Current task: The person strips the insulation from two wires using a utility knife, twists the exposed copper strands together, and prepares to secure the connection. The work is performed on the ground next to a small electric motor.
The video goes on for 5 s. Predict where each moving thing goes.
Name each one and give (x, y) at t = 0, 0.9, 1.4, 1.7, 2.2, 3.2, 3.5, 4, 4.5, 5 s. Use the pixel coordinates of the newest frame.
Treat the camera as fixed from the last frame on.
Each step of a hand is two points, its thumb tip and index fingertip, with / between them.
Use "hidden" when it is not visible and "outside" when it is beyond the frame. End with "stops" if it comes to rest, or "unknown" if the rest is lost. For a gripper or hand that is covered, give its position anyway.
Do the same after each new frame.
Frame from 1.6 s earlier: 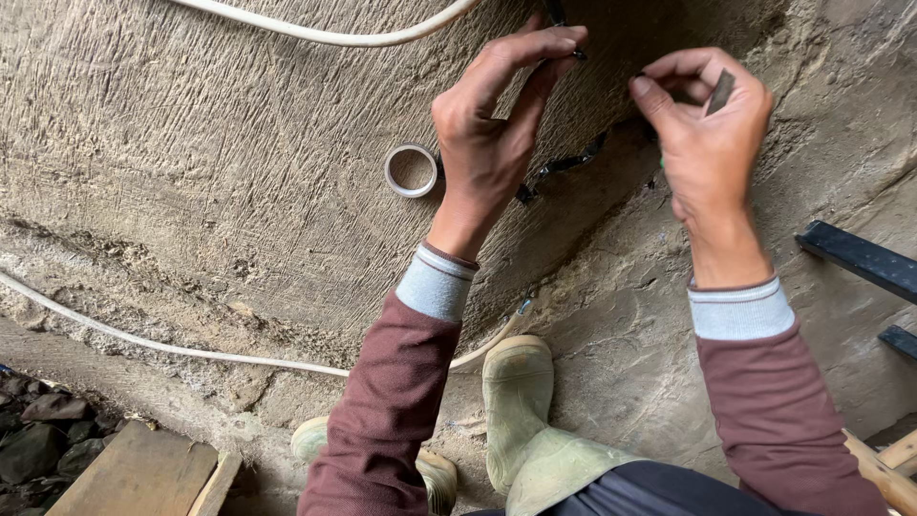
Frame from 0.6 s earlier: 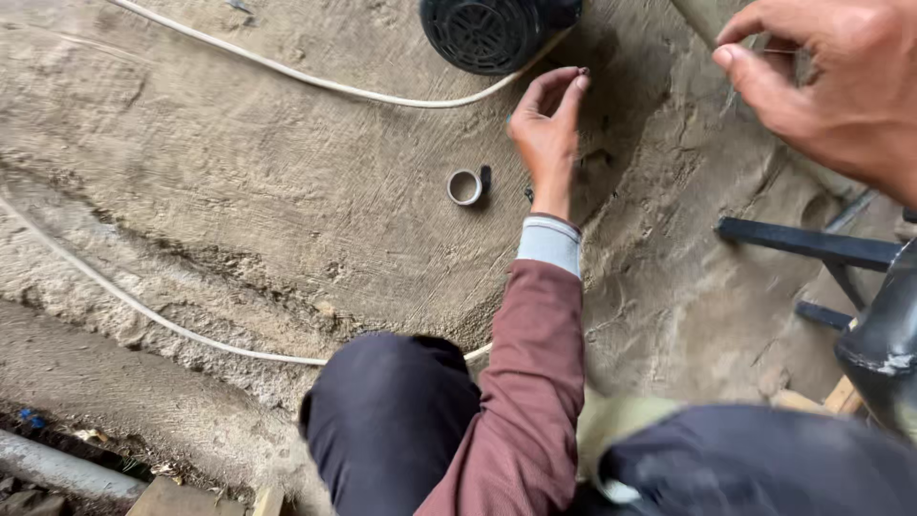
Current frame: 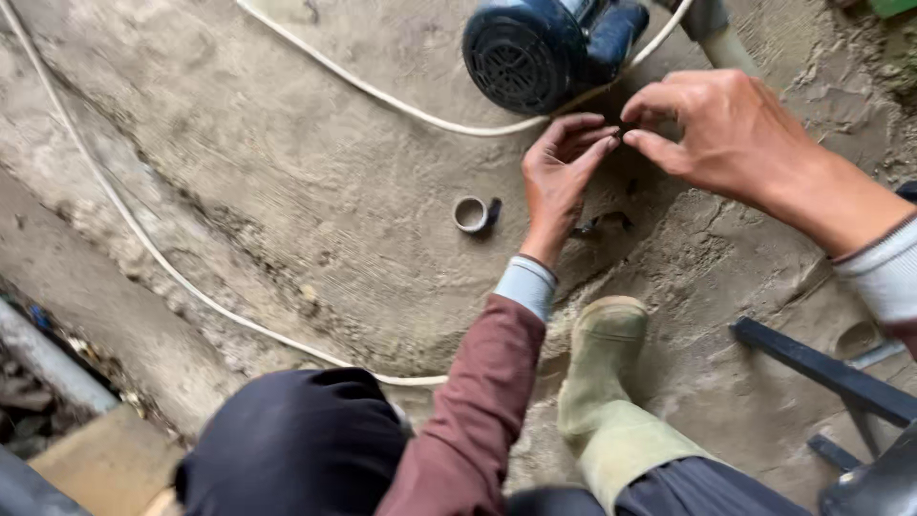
green utility knife: hidden hidden hidden (683, 85) (688, 120) (663, 123) (656, 124) (643, 133) (681, 122) (679, 111)
black two-wire motor cable: (619, 135) (605, 124) (607, 99) (613, 104) (610, 111) (605, 119) (602, 122) (598, 124) (611, 103) (611, 93)
left hand: (605, 139)/(597, 117) (592, 136)/(581, 120) (595, 116)/(580, 91) (604, 115)/(587, 78) (600, 118)/(600, 99) (594, 129)/(597, 112) (594, 129)/(598, 114) (588, 129)/(590, 114) (602, 111)/(599, 93) (601, 105)/(599, 88)
right hand: (628, 135)/(631, 109) (618, 127)/(624, 123) (619, 131)/(620, 128) (626, 100)/(624, 96) (626, 115)/(628, 112) (620, 122)/(620, 117) (620, 118)/(620, 111) (612, 124)/(612, 119) (617, 106)/(621, 106) (618, 95)/(626, 94)

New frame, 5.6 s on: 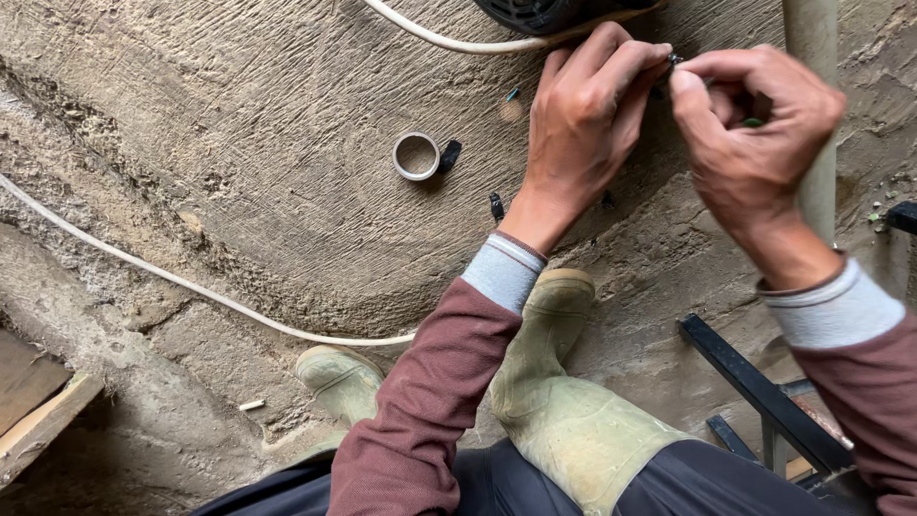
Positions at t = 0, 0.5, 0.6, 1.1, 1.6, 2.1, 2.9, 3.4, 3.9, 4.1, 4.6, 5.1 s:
green utility knife: (752, 120) (730, 112) (731, 110) (704, 104) (711, 99) (701, 110) (652, 105) hidden hidden hidden hidden hidden
black two-wire motor cable: (673, 60) hidden hidden hidden (641, 92) (602, 80) (577, 85) (573, 80) (587, 68) (586, 79) (586, 66) (589, 79)
left hand: (657, 75)/(662, 51) (654, 81)/(656, 64) (655, 80)/(656, 64) (643, 91)/(662, 46) (637, 97)/(640, 53) (632, 116)/(622, 101) (591, 131)/(565, 122) (569, 124)/(556, 139) (573, 126)/(562, 138) (547, 107)/(563, 133) (570, 102)/(571, 124) (580, 111)/(578, 128)
right hand: (693, 69)/(692, 75) (702, 71)/(686, 65) (703, 75)/(688, 65) (671, 75)/(700, 77) (656, 82)/(646, 101) (638, 92)/(629, 102) (581, 106)/(581, 112) (572, 107)/(582, 102) (609, 66)/(618, 76) (596, 79)/(607, 91) (589, 91)/(599, 96) (610, 74)/(618, 87)

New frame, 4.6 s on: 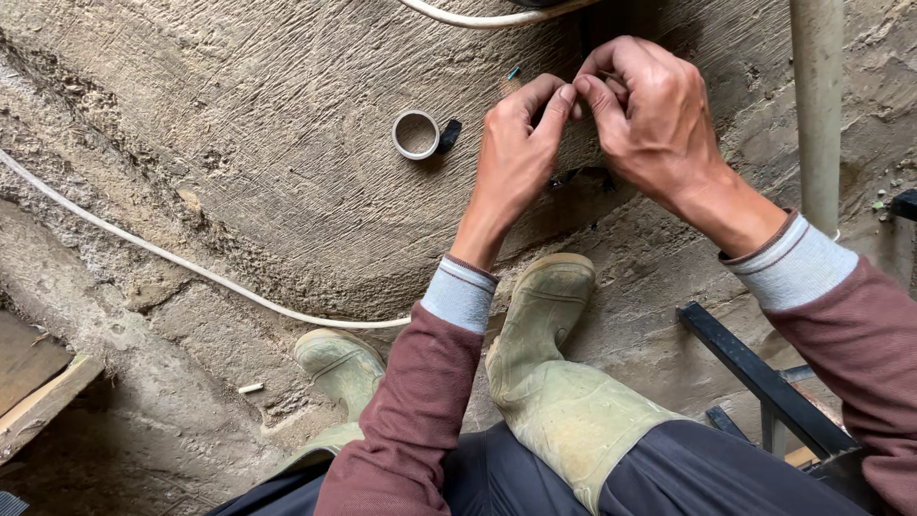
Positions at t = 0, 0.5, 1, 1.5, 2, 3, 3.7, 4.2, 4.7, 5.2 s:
green utility knife: hidden hidden (648, 95) (635, 87) (671, 103) (657, 122) (689, 121) (682, 120) (675, 119) (668, 118)
black two-wire motor cable: (583, 52) (587, 65) (584, 68) (588, 61) (595, 54) (597, 54) (591, 60) (592, 61) stops
left hand: (567, 88)/(568, 111) (578, 97)/(576, 115) (572, 105)/(587, 108) (581, 104)/(585, 120) (599, 90)/(610, 120) (604, 103)/(616, 116) (590, 104)/(603, 93) (591, 107)/(615, 91) (595, 108)/(618, 90) (595, 109)/(608, 86)
right hand: (586, 77)/(596, 82) (608, 60)/(615, 73) (606, 79)/(608, 82) (593, 89)/(600, 95) (625, 81)/(627, 89) (615, 90)/(635, 102) (634, 89)/(630, 92) (627, 88)/(634, 90) (635, 85)/(640, 99) (622, 95)/(634, 85)

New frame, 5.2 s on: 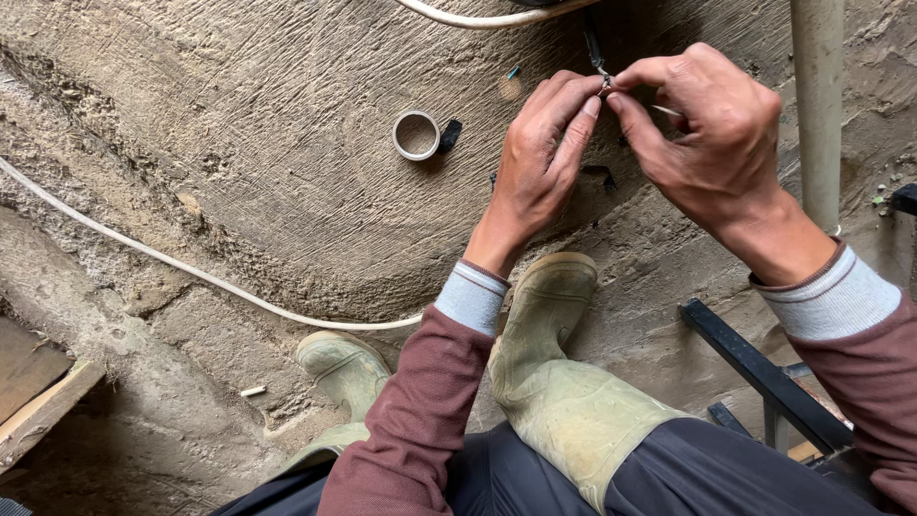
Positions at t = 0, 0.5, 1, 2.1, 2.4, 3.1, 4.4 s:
green utility knife: (671, 113) (641, 125) (670, 114) (666, 130) (662, 125) hidden (688, 109)
left hand: (597, 105)/(609, 81) (601, 100)/(601, 90) (597, 76)/(609, 82) (610, 79)/(613, 94) stops
right hand: (624, 90)/(635, 80) (611, 91)/(637, 94) (630, 103)/(619, 134) (623, 100)/(640, 97) (630, 82)/(643, 91) (640, 96)/(659, 84) (638, 89)/(633, 117)

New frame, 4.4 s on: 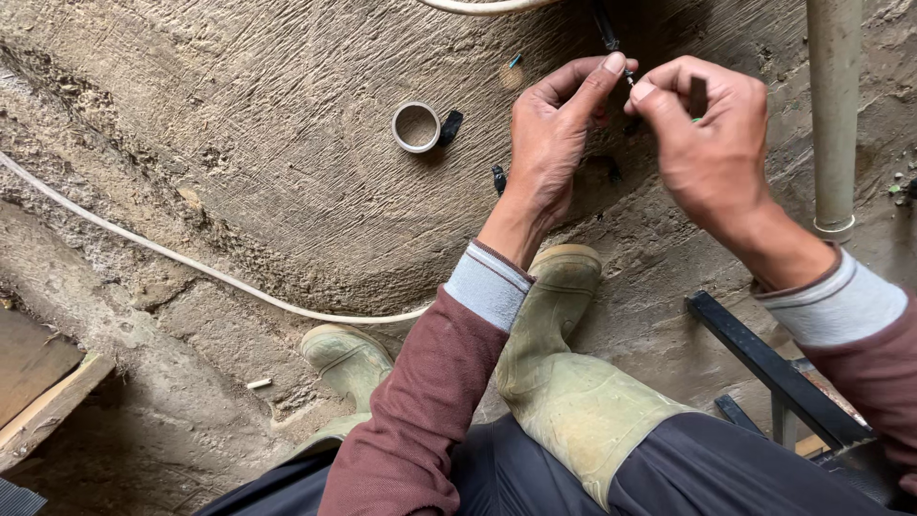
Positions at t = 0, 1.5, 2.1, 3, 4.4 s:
green utility knife: (696, 102) hidden hidden (680, 114) (665, 88)
left hand: (616, 66)/(628, 69) (588, 75)/(601, 106) (558, 84)/(579, 91) (610, 65)/(613, 62) (604, 75)/(617, 69)
right hand: (645, 81)/(640, 111) (618, 86)/(627, 89) (612, 92)/(632, 79) (630, 86)/(618, 106) (668, 78)/(659, 75)

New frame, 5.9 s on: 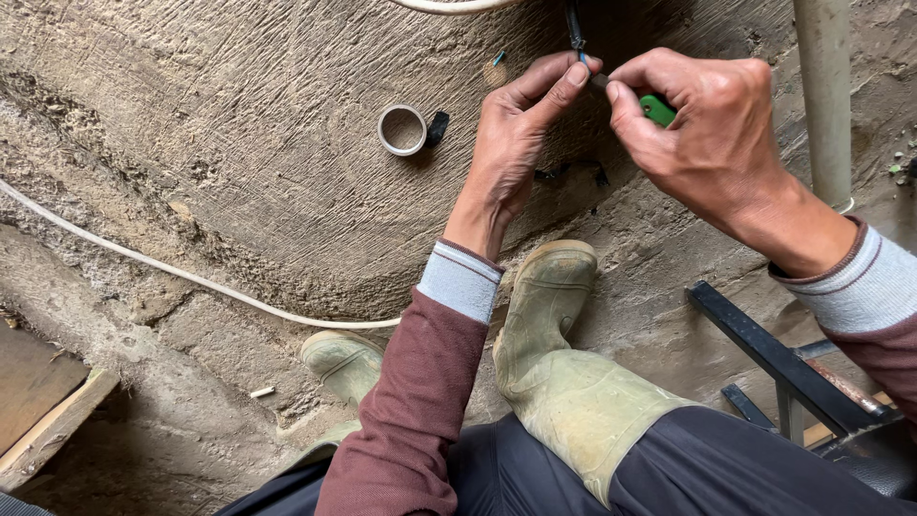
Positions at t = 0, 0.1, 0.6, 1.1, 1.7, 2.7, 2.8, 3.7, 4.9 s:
green utility knife: (655, 107) (635, 155) (668, 118) (660, 111) (716, 107) (603, 58) (600, 58) (662, 82) (679, 72)
left hand: (579, 76)/(592, 65) (581, 73)/(593, 60) (582, 76)/(596, 64) (582, 77)/(595, 66) (586, 68)/(597, 58) (584, 70)/(590, 76) (584, 69)/(592, 75) (593, 64)/(601, 67) (580, 79)/(586, 66)
right hand: (615, 99)/(616, 103) (608, 123)/(609, 127) (631, 82)/(639, 83) (621, 81)/(631, 78) (672, 77)/(680, 84) (599, 75)/(618, 54) (599, 76)/(618, 57) (611, 74)/(635, 57) (664, 60)/(644, 58)

